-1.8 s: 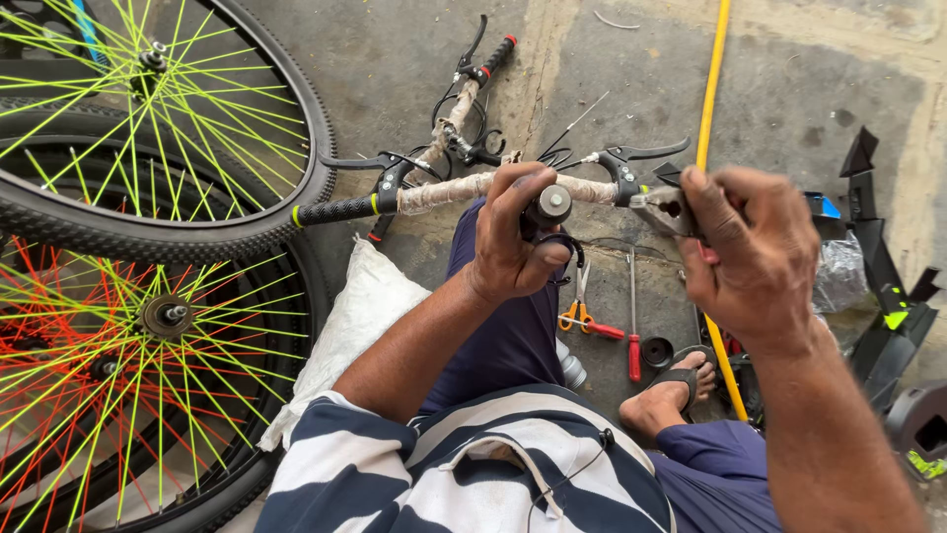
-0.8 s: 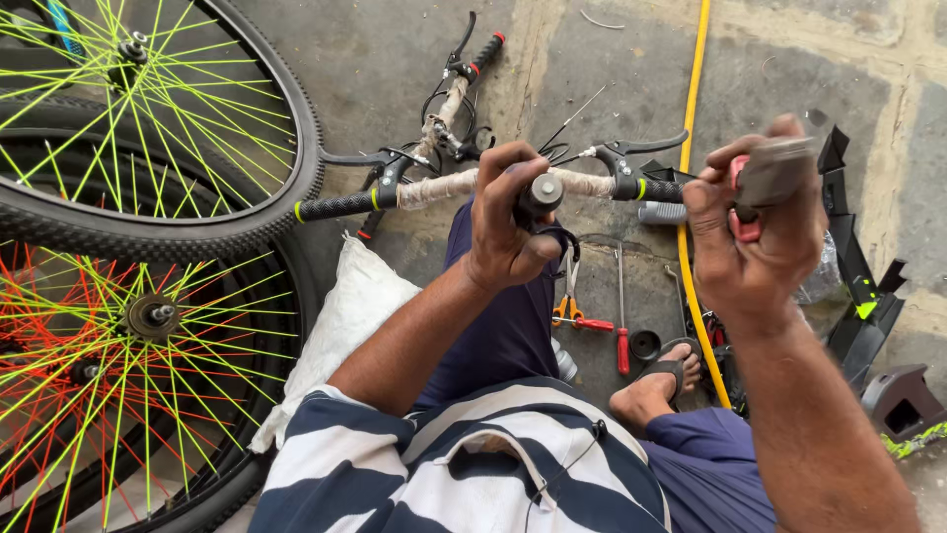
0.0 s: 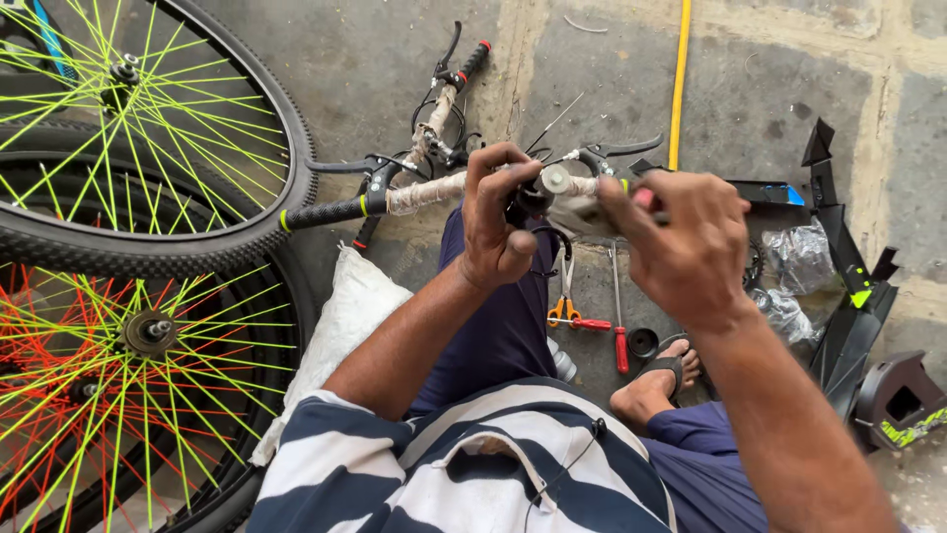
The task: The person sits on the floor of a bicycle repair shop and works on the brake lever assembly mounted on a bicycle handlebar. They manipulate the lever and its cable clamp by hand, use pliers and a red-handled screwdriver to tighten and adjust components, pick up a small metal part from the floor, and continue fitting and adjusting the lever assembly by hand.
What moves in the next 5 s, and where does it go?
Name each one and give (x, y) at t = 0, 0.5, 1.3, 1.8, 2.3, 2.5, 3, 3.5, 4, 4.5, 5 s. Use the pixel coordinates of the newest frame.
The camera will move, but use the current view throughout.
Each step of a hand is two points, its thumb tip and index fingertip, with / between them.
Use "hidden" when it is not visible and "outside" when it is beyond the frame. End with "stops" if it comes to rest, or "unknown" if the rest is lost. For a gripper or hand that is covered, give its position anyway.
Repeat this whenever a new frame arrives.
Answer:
red-handled pliers: (614, 207) (608, 220) (596, 235) (573, 214) (615, 240) (575, 221) (589, 227) (574, 242) (556, 230) (616, 244) (560, 359)
left hand: (530, 244)/(531, 161) (524, 248)/(545, 170) (510, 254)/(532, 178) (518, 260)/(532, 178) (525, 266)/(529, 184) (522, 266)/(525, 184) (523, 268)/(520, 187) (529, 269)/(521, 192) (529, 269)/(516, 195) (536, 253)/(509, 190) (499, 209)/(505, 191)
right hand: (641, 214)/(605, 192) (628, 222)/(587, 194) (620, 257)/(595, 208) (621, 232)/(578, 201) (619, 234)/(627, 205) (616, 237)/(581, 206) (614, 223)/(626, 192) (609, 257)/(588, 207) (594, 241)/(560, 209) (612, 242)/(641, 205) (585, 270)/(605, 256)

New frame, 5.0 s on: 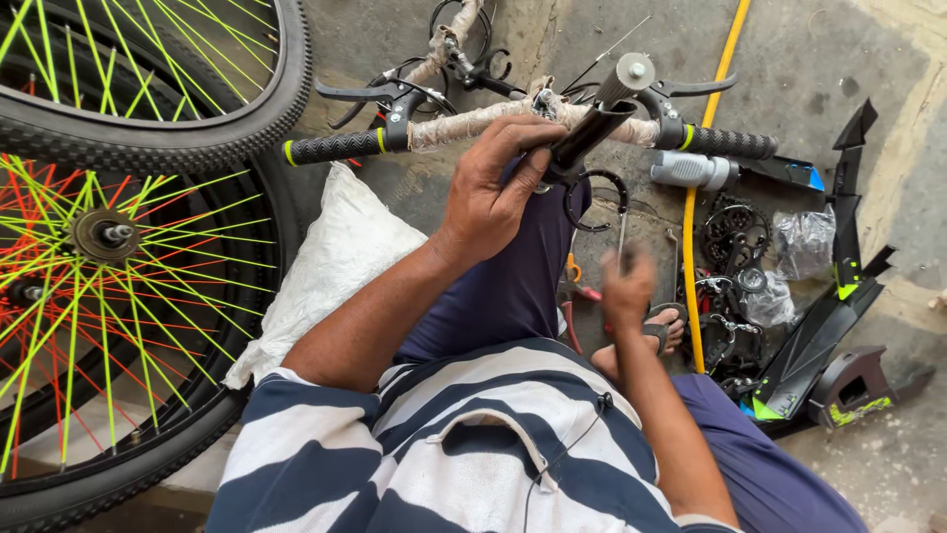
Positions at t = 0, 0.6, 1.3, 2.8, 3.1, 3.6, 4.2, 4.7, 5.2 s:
black C-shaped clamp holder: (595, 200) hidden hidden (611, 143) (609, 152) (606, 150) (599, 135) (603, 132) (594, 140)
left hand: (546, 154)/(557, 133) (548, 131)/(531, 134) (543, 160)/(532, 163) (545, 189)/(553, 157) (539, 202)/(550, 171) (533, 204)/(568, 157) (548, 168)/(559, 150) (553, 153)/(554, 166) (547, 171)/(557, 137)
right hand: (606, 230)/(628, 218) (555, 196)/(577, 136) (575, 185)/(567, 131) (614, 176)/(573, 169) (602, 175)/(559, 169) (597, 172)/(566, 164) (591, 164)/(564, 174) (592, 167)/(573, 172) (583, 180)/(575, 169)

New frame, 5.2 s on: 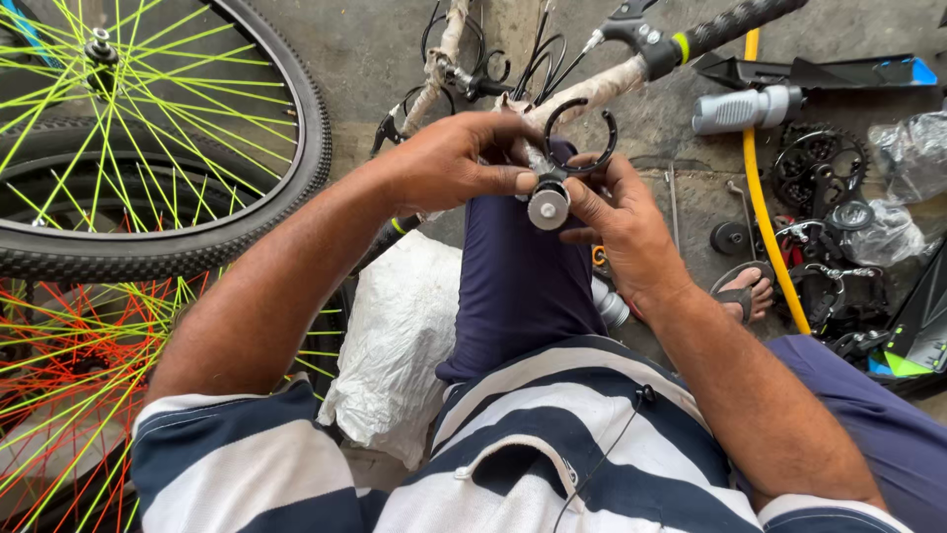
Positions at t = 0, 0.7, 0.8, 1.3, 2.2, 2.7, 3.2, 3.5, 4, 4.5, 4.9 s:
handlebar with stem and brake levers: (518, 121) (516, 123) (513, 123) (518, 132) (529, 130) (510, 116) (521, 123) (508, 138) (531, 139) (531, 151) (532, 142)
black C-shaped clamp holder: (580, 138) (565, 137) (566, 136) (584, 127) (595, 145) (574, 147) (553, 149) (536, 172) (588, 174) (611, 169) (614, 161)
left hand: (533, 186)/(544, 143) (523, 192)/(503, 97) (529, 185)/(505, 94) (565, 211)/(540, 155) (541, 207)/(526, 172) (530, 198)/(507, 172) (524, 213)/(497, 183) (517, 233)/(487, 182) (553, 240)/(531, 211) (560, 251)/(539, 218) (562, 233)/(539, 205)
right hand: (576, 183)/(573, 168) (564, 189)/(546, 187) (561, 184)/(553, 189) (583, 167)/(582, 148) (617, 147)/(600, 149) (735, 168)/(712, 172) (794, 170)/(785, 176) (653, 225)/(672, 205) (655, 161)/(660, 159) (654, 195)/(665, 183) (632, 201)/(629, 193)

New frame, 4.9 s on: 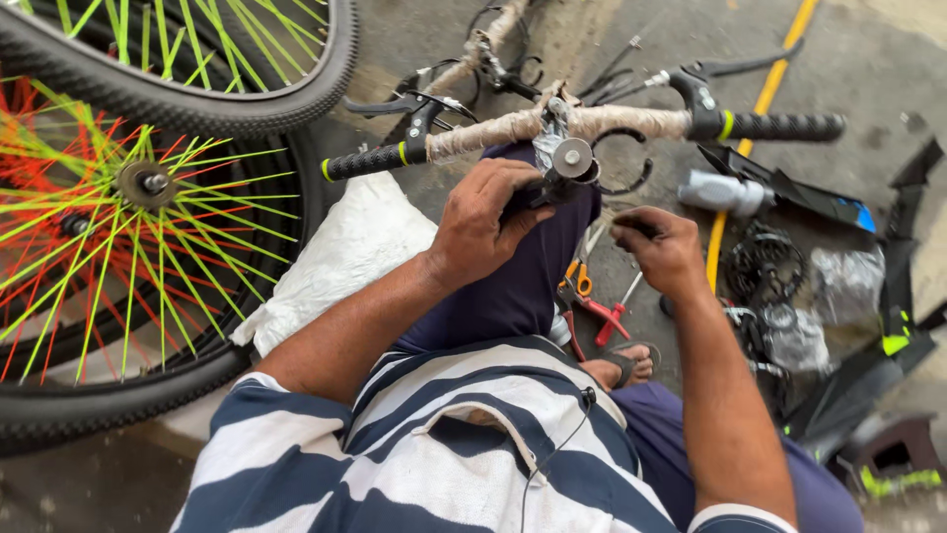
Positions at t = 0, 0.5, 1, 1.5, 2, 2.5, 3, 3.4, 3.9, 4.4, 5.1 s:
handlebar with stem and brake levers: (553, 118) (549, 109) (548, 111) (545, 113) (550, 116) (551, 98) (551, 106) (551, 110) (552, 105) (550, 101) (547, 109)
black C-shaped clamp holder: (618, 161) (620, 146) (613, 148) (572, 112) (575, 172) (584, 174) (573, 159) (573, 161) (579, 157) (579, 155) (575, 178)
small metal screw: hidden hidden hidden hidden hidden hidden (587, 200) (580, 180) (576, 178) (574, 175) hidden
left hand: (549, 215)/(539, 179) (564, 203)/(547, 168) (549, 211)/(534, 174) (548, 224)/(552, 216) (553, 184)/(588, 119) (563, 192)/(574, 124) (562, 192)/(578, 141) (560, 189)/(577, 131) (561, 193)/(581, 135) (560, 197)/(580, 138) (553, 209)/(579, 159)
right hand: (613, 224)/(612, 217) (641, 222)/(644, 214) (661, 198)/(658, 188) (563, 206)/(576, 166) (543, 192)/(572, 154) (548, 180)/(570, 159) (589, 207)/(591, 193) (579, 195)/(586, 182) (584, 178)/(591, 172) (578, 182)/(591, 175) (566, 192)/(583, 160)

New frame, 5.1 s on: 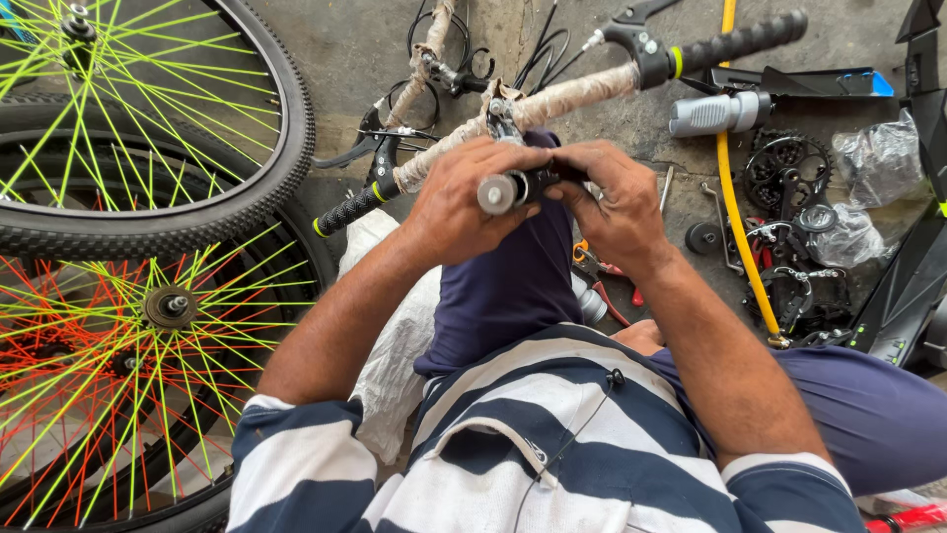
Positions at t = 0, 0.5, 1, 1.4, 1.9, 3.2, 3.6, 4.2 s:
handlebar with stem and brake levers: (500, 118) (513, 142) (536, 174) (533, 180) (536, 179) (486, 176) (486, 164) (535, 162)
black C-shaped clamp holder: (550, 175) (542, 226) (538, 256) (529, 256) (534, 261) (517, 267) (514, 255) (555, 238)
left hand: (539, 211)/(547, 156) (543, 250)/(533, 214) (509, 263)/(512, 228) (482, 283)/(515, 232) (490, 282)/(525, 237) (514, 272)/(515, 257) (516, 264)/(509, 249) (550, 267)/(551, 245)
right hand: (547, 189)/(553, 154) (545, 238)/(549, 207) (548, 274)/(548, 248) (540, 277)/(538, 249) (543, 279)/(549, 251) (633, 196)/(638, 192) (579, 219)/(579, 221) (627, 239)/(636, 221)

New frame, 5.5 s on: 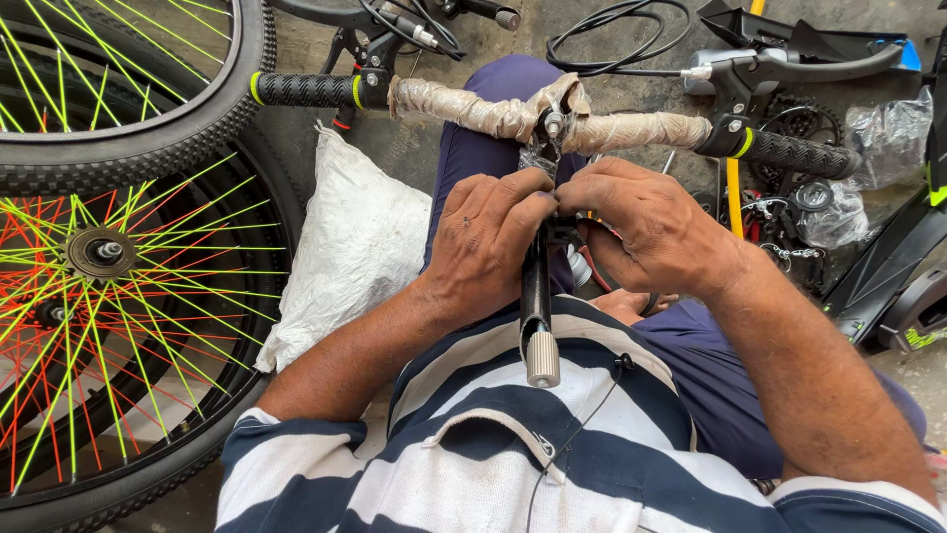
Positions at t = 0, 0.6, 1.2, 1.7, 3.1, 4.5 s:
handlebar with stem and brake levers: (553, 124) (547, 118) (522, 77) (510, 76) (513, 64) (509, 71)
black C-shaped clamp holder: (562, 224) (561, 225) (544, 168) (550, 164) (553, 135) (560, 144)
left hand: (551, 245)/(552, 198) (551, 247)/(562, 201) (552, 187)/(535, 148) (560, 188)/(546, 142) (564, 155)/(551, 115) (569, 169)/(559, 123)
right hand: (592, 229)/(564, 201) (581, 222)/(602, 202) (622, 219)/(636, 200) (574, 253)/(579, 235) (620, 250)/(631, 215) (630, 248)/(647, 228)

